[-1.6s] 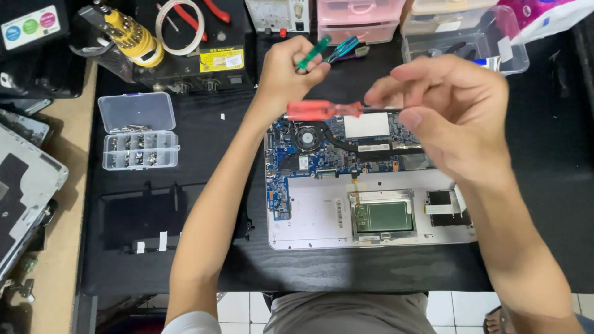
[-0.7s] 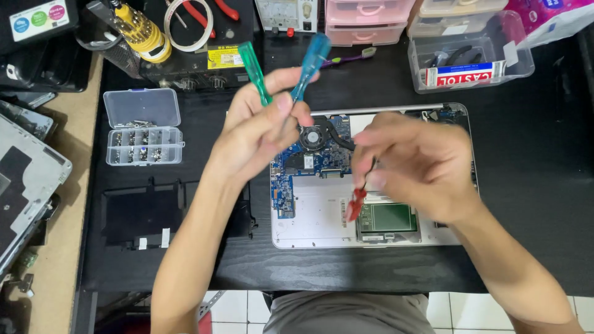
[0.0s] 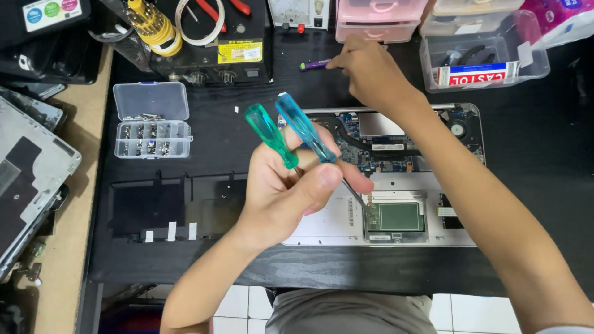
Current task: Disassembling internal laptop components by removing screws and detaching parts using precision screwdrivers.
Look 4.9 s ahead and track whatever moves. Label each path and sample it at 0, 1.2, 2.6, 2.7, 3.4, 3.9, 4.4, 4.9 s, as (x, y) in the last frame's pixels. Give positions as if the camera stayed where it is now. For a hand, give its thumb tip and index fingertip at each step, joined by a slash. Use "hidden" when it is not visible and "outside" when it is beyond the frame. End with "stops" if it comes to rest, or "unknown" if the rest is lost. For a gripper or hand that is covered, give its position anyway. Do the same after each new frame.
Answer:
green-handled screwdriver: (283, 153) (308, 122) (314, 84) stops
blue-handled screwdriver: (317, 148) (341, 121) (253, 197) (261, 213) (277, 195) (295, 200) (291, 198) hidden
left hand: (331, 169)/(335, 155) (348, 129)/(342, 105) (268, 196)/(268, 192) (279, 214)/(277, 211) (292, 194)/(291, 192) (311, 200)/(304, 202) (308, 201)/(303, 197) (306, 195)/(306, 195)
right hand: (361, 73)/(329, 64) (384, 151)/(375, 173) (324, 216)/(319, 211) (321, 222)/(320, 214) (326, 215)/(324, 197) (326, 211)/(324, 199) (292, 188)/(289, 190) (299, 187)/(285, 192)

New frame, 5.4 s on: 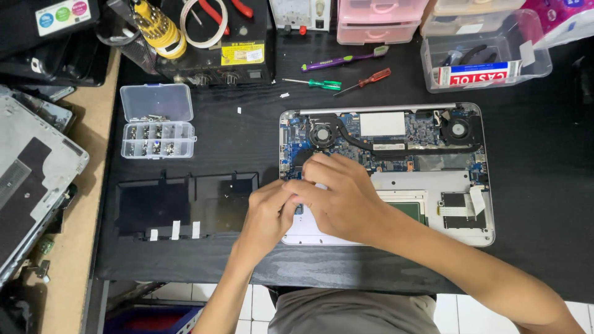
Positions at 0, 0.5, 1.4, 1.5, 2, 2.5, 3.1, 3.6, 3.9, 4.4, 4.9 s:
blue-handled screwdriver: hidden hidden (293, 193) (296, 191) (293, 192) (307, 184) (305, 187) (299, 194) stops
left hand: (299, 193)/(303, 204) (301, 190)/(300, 204) (310, 193)/(303, 191) (308, 195)/(308, 191) (315, 191)/(304, 196) (310, 188)/(310, 187) (315, 189)/(303, 192) (307, 193)/(289, 205) (307, 194)/(310, 196) (317, 199)/(303, 200) (311, 199)/(302, 201)
right hand: (294, 190)/(284, 188) (294, 190)/(284, 190) (295, 194)/(286, 182) (294, 192)/(284, 179) (290, 195)/(285, 173) (299, 186)/(286, 152) (302, 185)/(290, 153) (299, 192)/(281, 171) (300, 192)/(283, 171) (294, 206)/(284, 178) (300, 199)/(280, 184)

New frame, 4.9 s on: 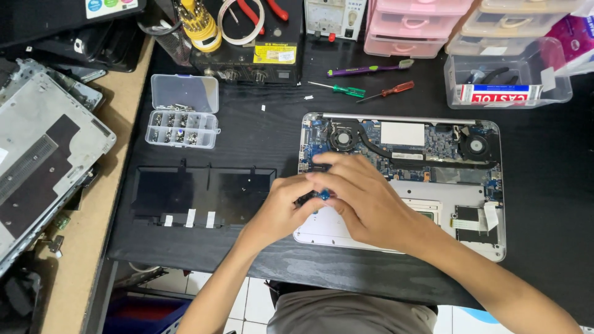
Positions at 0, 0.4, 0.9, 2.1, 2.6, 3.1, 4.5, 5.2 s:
blue-handled screwdriver: (324, 195) (314, 182) (345, 78) (340, 82) stops
Castol glue box: (498, 94) (498, 94) (498, 94) (502, 77) (533, 55) (504, 81) (515, 44) (491, 81)
clear plastic tub: (507, 75) (507, 75) (507, 75) (507, 75) (507, 75) (516, 78) (539, 77) (525, 77)
left hand: (331, 199)/(322, 200) (334, 189)/(326, 190) (338, 83)/(349, 76) (339, 92)/(349, 77) (335, 91)/(351, 77) (335, 88)/(342, 75) (485, 65)/(490, 52) (384, 78)/(396, 62)
right hand: (325, 197)/(307, 181) (405, 176)/(399, 160) (379, 209)/(373, 210) (509, 87)/(509, 69) (533, 69)/(539, 43) (562, 99)/(569, 80) (545, 115)/(538, 112) (523, 120)/(535, 104)

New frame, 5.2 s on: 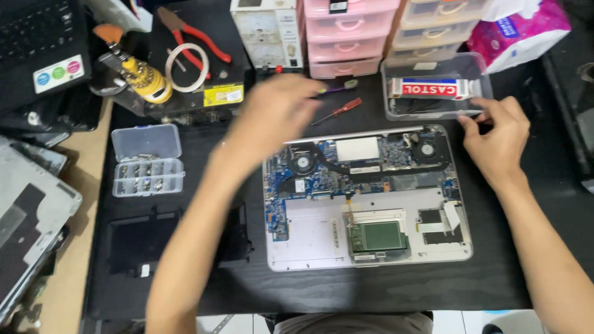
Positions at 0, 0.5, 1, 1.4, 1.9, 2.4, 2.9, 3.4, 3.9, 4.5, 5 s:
clear plastic tub: (436, 88) (421, 93) (411, 93) stops
yellow screwdriver bit holder: (148, 82) (148, 82) (155, 79) (171, 105) (241, 146) (250, 153) (245, 163) (249, 167) (248, 166) (250, 162) (252, 174)
yellow and black screwdriver: (130, 64) (130, 64) (145, 66) (150, 100) (239, 141) (253, 149) (252, 143) (253, 148) (249, 149) (240, 148) (243, 166)
left hand: (316, 105)/(324, 90) (99, 94)/(90, 89) (162, 84)/(128, 71) (172, 110)/(139, 95) (242, 153)/(201, 140) (213, 163)/(208, 154) (239, 175)/(213, 147) (239, 184)/(206, 166) (221, 181)/(203, 162) (210, 182)/(197, 177) (234, 195)/(199, 174)
right hand: (465, 117)/(472, 102) (466, 119)/(481, 90) (482, 115)/(488, 119) (493, 124)/(494, 128) (217, 173)/(211, 125) (227, 184)/(209, 138) (237, 190)/(212, 123) (232, 191)/(213, 136) (235, 206)/(214, 140) (224, 199)/(225, 142) (224, 192)/(226, 149)

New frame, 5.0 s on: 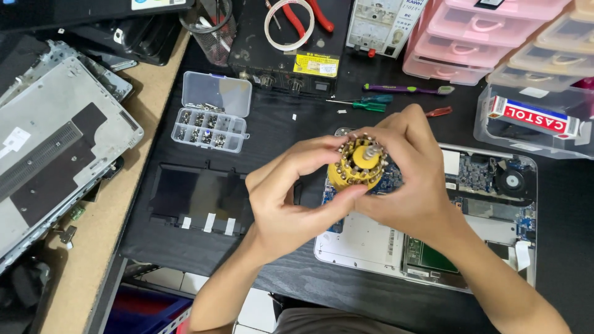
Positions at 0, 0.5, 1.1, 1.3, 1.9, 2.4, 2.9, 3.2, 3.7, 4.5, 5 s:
yellow screwdriver bit holder: (355, 165) (350, 177) (346, 179) (343, 174) (347, 165) (355, 170) (357, 173) (357, 169) (326, 134) (289, 45) (263, 43)
yellow and black screwdriver: (366, 156) (345, 148) (340, 152) (338, 146) (351, 142) (350, 146) (350, 154) (341, 154) (328, 103) (286, 14) (257, 18)
left hand: (365, 187)/(339, 155) (334, 186)/(329, 145) (335, 190)/(336, 136) (330, 184)/(333, 130) (329, 177)/(317, 144) (340, 177)/(328, 156) (340, 181)/(339, 169) (336, 174)/(333, 167) (212, 117)/(220, 126) (268, 115)/(277, 112) (110, 108)/(107, 96)
right hand: (334, 177)/(353, 133) (360, 210)/(356, 134) (351, 219)/(355, 138) (347, 203)/(356, 130) (334, 198)/(360, 125) (335, 173)/(369, 147) (342, 174)/(378, 152) (339, 172)/(375, 150) (311, 146)/(336, 115) (278, 50)/(298, 29) (255, 55)/(265, 21)

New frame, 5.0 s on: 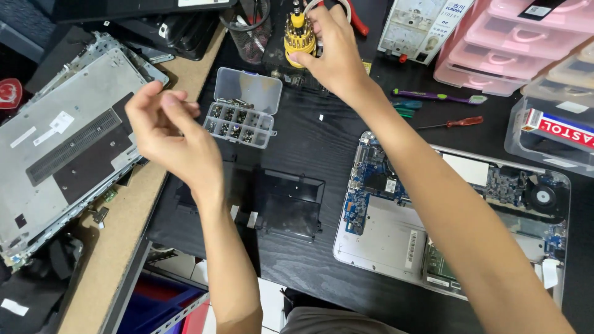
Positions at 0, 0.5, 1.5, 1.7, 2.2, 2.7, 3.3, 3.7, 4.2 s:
yellow screwdriver bit holder: (300, 44) (280, 59) (288, 29) (293, 37) stops
yellow and black screwdriver: (297, 19) (272, 40) (261, 21) (299, 85) (442, 236) (506, 178) (461, 175) (466, 176) (472, 177)
left hand: (163, 97)/(162, 86) (237, 59)/(244, 65) outside/(240, 9) (282, 52)/(304, 56) (451, 232)/(480, 220) (463, 174)/(485, 167) (418, 176)/(413, 181) (427, 188)/(427, 191) (355, 162)/(363, 163)
right hand: (291, 55)/(305, 22) (267, 70)/(288, 41) (276, 50)/(296, 11) (297, 53)/(308, 0) (438, 254)/(418, 208) (517, 177)/(519, 158) (482, 165)/(462, 157) (455, 174)/(440, 169) (456, 174)/(443, 172)

